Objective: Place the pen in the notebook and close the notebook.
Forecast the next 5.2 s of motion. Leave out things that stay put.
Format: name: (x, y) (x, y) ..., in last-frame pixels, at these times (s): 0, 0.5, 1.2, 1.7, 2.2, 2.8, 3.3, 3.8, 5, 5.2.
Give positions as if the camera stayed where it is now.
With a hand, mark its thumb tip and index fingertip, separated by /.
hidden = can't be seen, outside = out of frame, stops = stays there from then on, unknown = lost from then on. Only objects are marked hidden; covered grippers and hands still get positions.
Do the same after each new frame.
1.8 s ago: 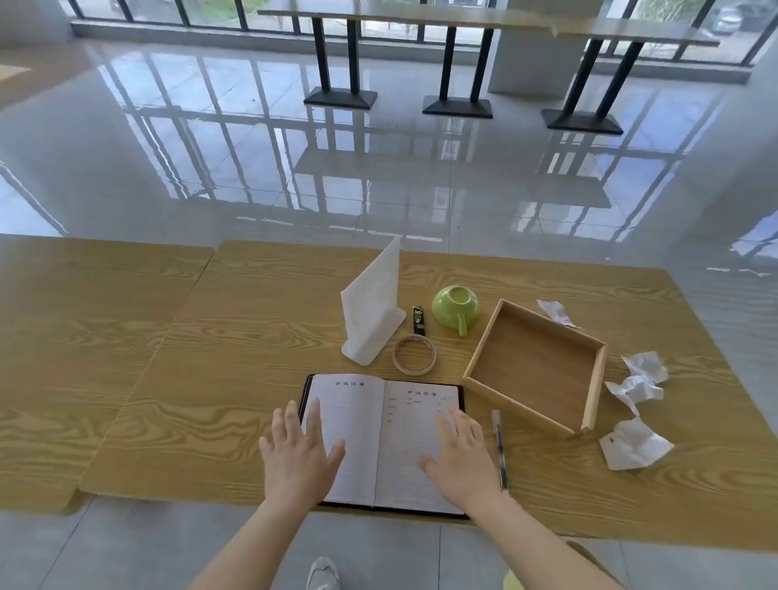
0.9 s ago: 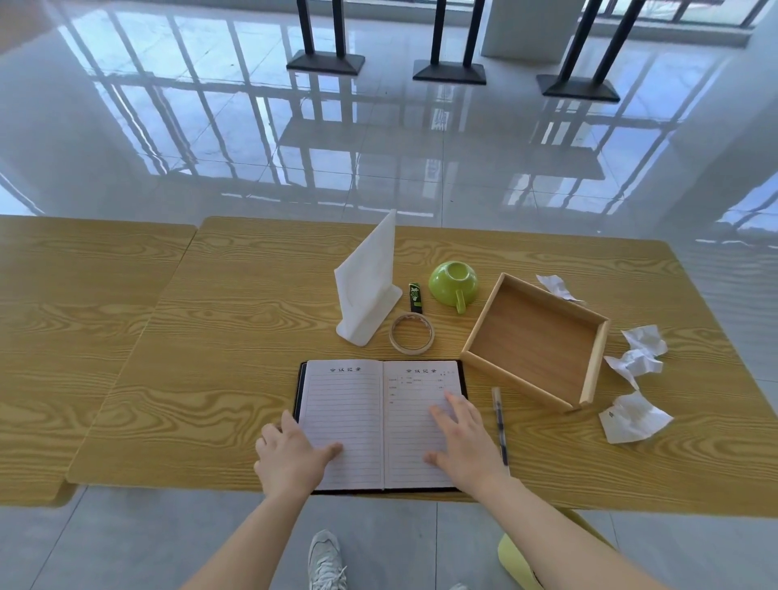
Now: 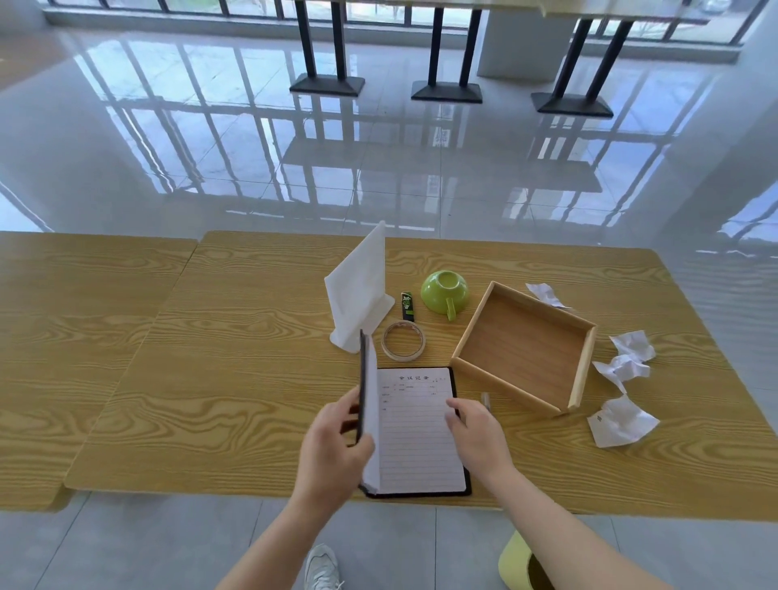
black notebook: (407, 428) (419, 420) (424, 426) (425, 426) (402, 429) (382, 427) (384, 426) (382, 422) (345, 422) (348, 421)
pen: (486, 401) (486, 401) (486, 401) (520, 424) (522, 426) (511, 431) (507, 435) (460, 427) (343, 427) (343, 427)
left hand: (368, 435)/(361, 386) (454, 439)/(444, 399) (438, 482)/(437, 441) (474, 434)/(437, 393) (448, 451)/(420, 400) (423, 438)/(407, 410) (413, 421)/(405, 401) (348, 398)/(358, 352) (289, 410)/(286, 362) (294, 408)/(288, 363)
right hand: (449, 409)/(448, 396) (435, 386)/(429, 374) (468, 402)/(467, 385) (486, 420)/(497, 414) (489, 423)/(496, 421) (491, 423)/(496, 422) (491, 423)/(496, 422) (454, 415)/(452, 411) (359, 422)/(351, 420) (366, 420)/(358, 408)

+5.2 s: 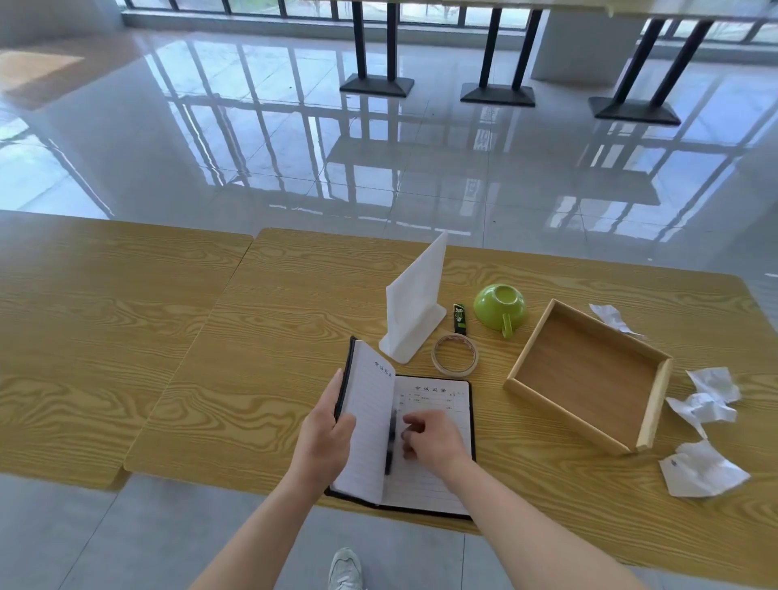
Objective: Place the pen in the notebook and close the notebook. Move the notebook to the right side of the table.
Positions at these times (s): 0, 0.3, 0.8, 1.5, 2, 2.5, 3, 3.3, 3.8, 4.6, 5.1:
black notebook: (401, 438) (427, 442) (434, 444) (441, 446) (442, 445) (447, 444) (515, 443) (577, 451) (632, 409) (670, 364) outside
left hand: (347, 418)/(342, 371) (391, 422)/(388, 364) (471, 450)/(464, 414) (422, 448)/(392, 420) (427, 449)/(391, 410) (435, 449)/(417, 406) (498, 446)/(477, 396) (556, 452)/(531, 398) (608, 412)/(592, 360) (644, 371)/(641, 325) outside
right hand: (415, 436)/(406, 422) (471, 434)/(463, 421) (491, 434)/(481, 449) (462, 443)/(481, 437) (458, 450)/(475, 439) (467, 447)/(480, 428) (532, 445)/(547, 422) (588, 451)/(606, 427) (645, 419)/(666, 402) (687, 387)/(706, 377) outside

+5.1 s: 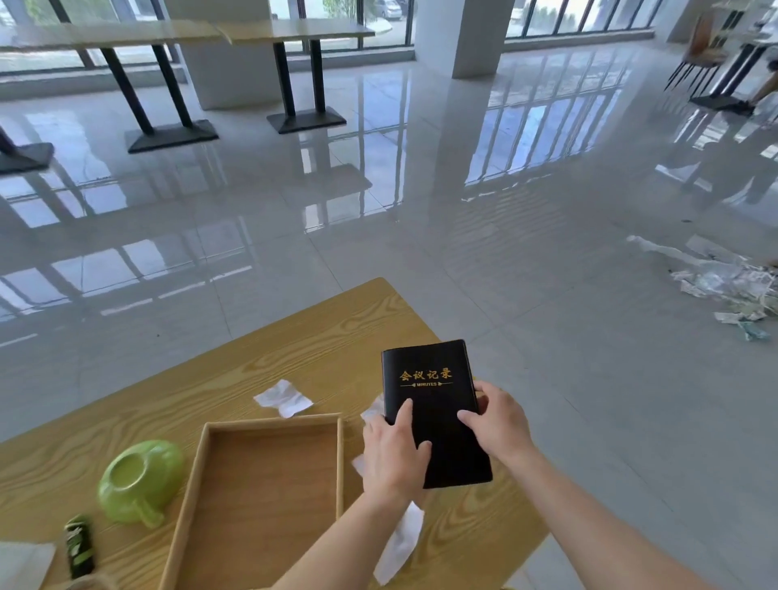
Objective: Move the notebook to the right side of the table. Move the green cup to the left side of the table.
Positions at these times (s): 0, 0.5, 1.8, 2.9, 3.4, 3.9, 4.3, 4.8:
black notebook: (434, 412) (454, 411) (415, 373) (389, 337) (388, 337) (396, 334) stops
left hand: (426, 435)/(404, 391) (459, 445)/(435, 402) (450, 411)/(433, 375) (421, 366)/(403, 337) (397, 361)/(388, 333) (307, 393)/(286, 356) (201, 493)/(173, 452) (138, 520)/(95, 495)
right hand: (458, 411)/(461, 391) (480, 408)/(479, 389) (453, 383)/(428, 364) (422, 340)/(400, 328) (421, 340)/(401, 323) (337, 371)/(326, 345) (239, 430)/(226, 400) (162, 471)/(146, 443)

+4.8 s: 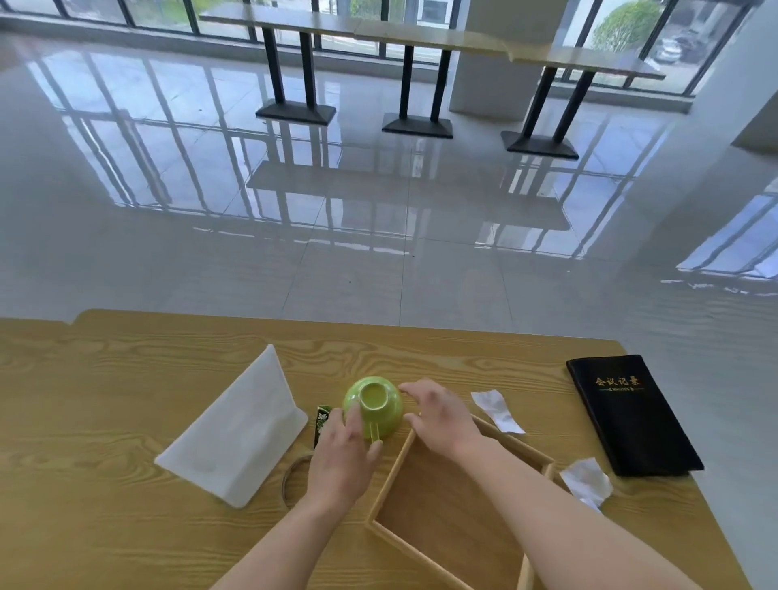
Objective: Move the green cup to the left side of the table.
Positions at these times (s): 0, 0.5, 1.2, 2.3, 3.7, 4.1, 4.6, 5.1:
green cup: (372, 406) (371, 402) (377, 387) (376, 392) (323, 497) (169, 576) outside outside
left hand: (381, 440)/(358, 401) (380, 430)/(359, 377) (356, 406)/(378, 412) (294, 509)/(298, 482) (151, 550)/(124, 513) outside outside outside
right hand: (407, 413)/(400, 383) (391, 419)/(371, 367) (388, 375)/(387, 356) (378, 411)/(399, 412) (349, 530)/(351, 520) (206, 589)/(206, 584) (33, 583)/(38, 573) outside

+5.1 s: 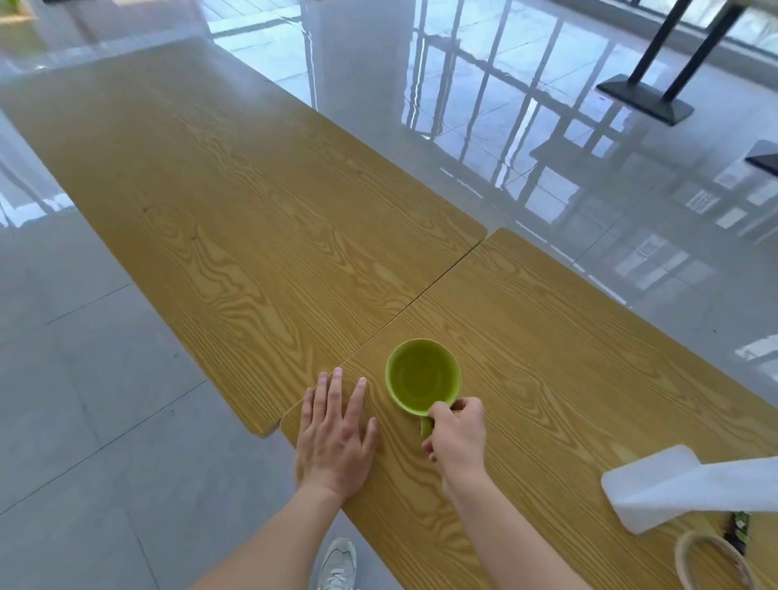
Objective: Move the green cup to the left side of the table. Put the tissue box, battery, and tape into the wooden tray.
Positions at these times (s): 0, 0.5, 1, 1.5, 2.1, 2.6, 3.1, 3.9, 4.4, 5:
green cup: (423, 377) (412, 363) (416, 373) (411, 376) (383, 370) (382, 370) (379, 361) stops
white plastic sign stand: (683, 487) (683, 487) (683, 487) (683, 487) (683, 487) (683, 487) (683, 487) (683, 487) (683, 487) (740, 485)
left hand: (372, 415)/(360, 377) (371, 415)/(359, 377) (363, 421)/(362, 383) (381, 409)/(370, 402) (354, 407)/(351, 402) (351, 408)/(349, 399) (358, 415)/(354, 376) (581, 490)/(601, 437) (759, 535)/(740, 450) outside
right hand: (440, 409)/(444, 404) (436, 368)/(452, 377) (432, 390)/(435, 388) (444, 369)/(442, 361) (418, 378)/(415, 369) (412, 381)/(412, 376) (427, 386)/(439, 369) (642, 528)/(661, 507) outside outside

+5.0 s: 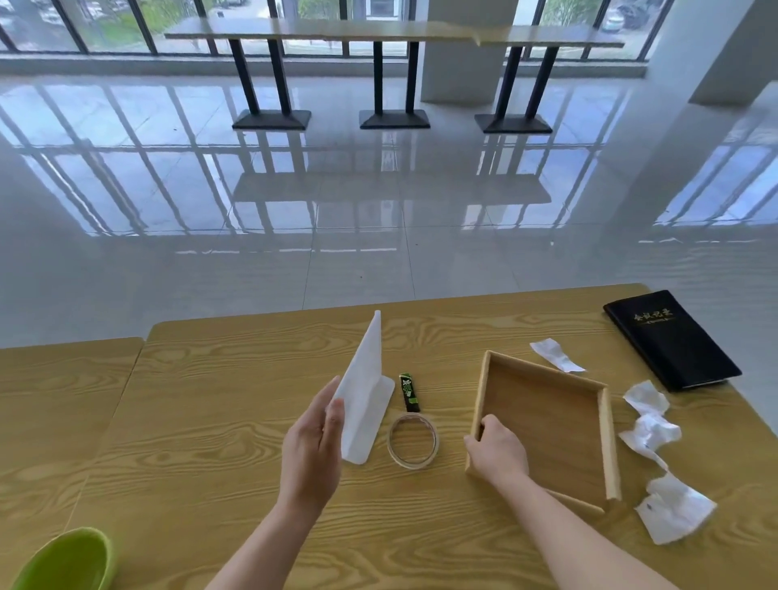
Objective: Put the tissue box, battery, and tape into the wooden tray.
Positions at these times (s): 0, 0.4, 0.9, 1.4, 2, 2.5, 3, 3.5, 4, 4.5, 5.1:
white plastic sign stand: (362, 391) (368, 384) (355, 385) (317, 388) (249, 382) (213, 375) (194, 372) (190, 372) (200, 375) (172, 366) (149, 347)
small green and black battery pack: (410, 393) (410, 393) (410, 393) (356, 389) (281, 382) (215, 372) (196, 369) (188, 370) (198, 372) (169, 366) (147, 356)
tape roll: (413, 440) (413, 440) (387, 443) (347, 461) (284, 464) (237, 489) (216, 493) stops
wooden tray: (543, 429) (523, 443) (480, 432) (438, 417) (380, 403) (338, 393) (326, 393) stops
left hand: (333, 398)/(341, 374) (349, 394)/(355, 366) (326, 393)/(335, 368) (273, 398)/(285, 373) (188, 390)/(204, 365) (153, 380)/(160, 354) (122, 378)/(134, 356) (109, 385)/(123, 368) (116, 388)/(124, 370) (82, 375)/(85, 360) (55, 359)/(62, 346)
right hand: (467, 433)/(478, 437) (452, 462)/(457, 463) (420, 471)/(421, 473) (376, 462)/(376, 467) (308, 449)/(307, 453) (256, 438)/(259, 438) (231, 437)/(234, 434) (194, 345)/(214, 339) (158, 302)/(170, 311) (119, 294)/(128, 307) (102, 284)/(100, 296)

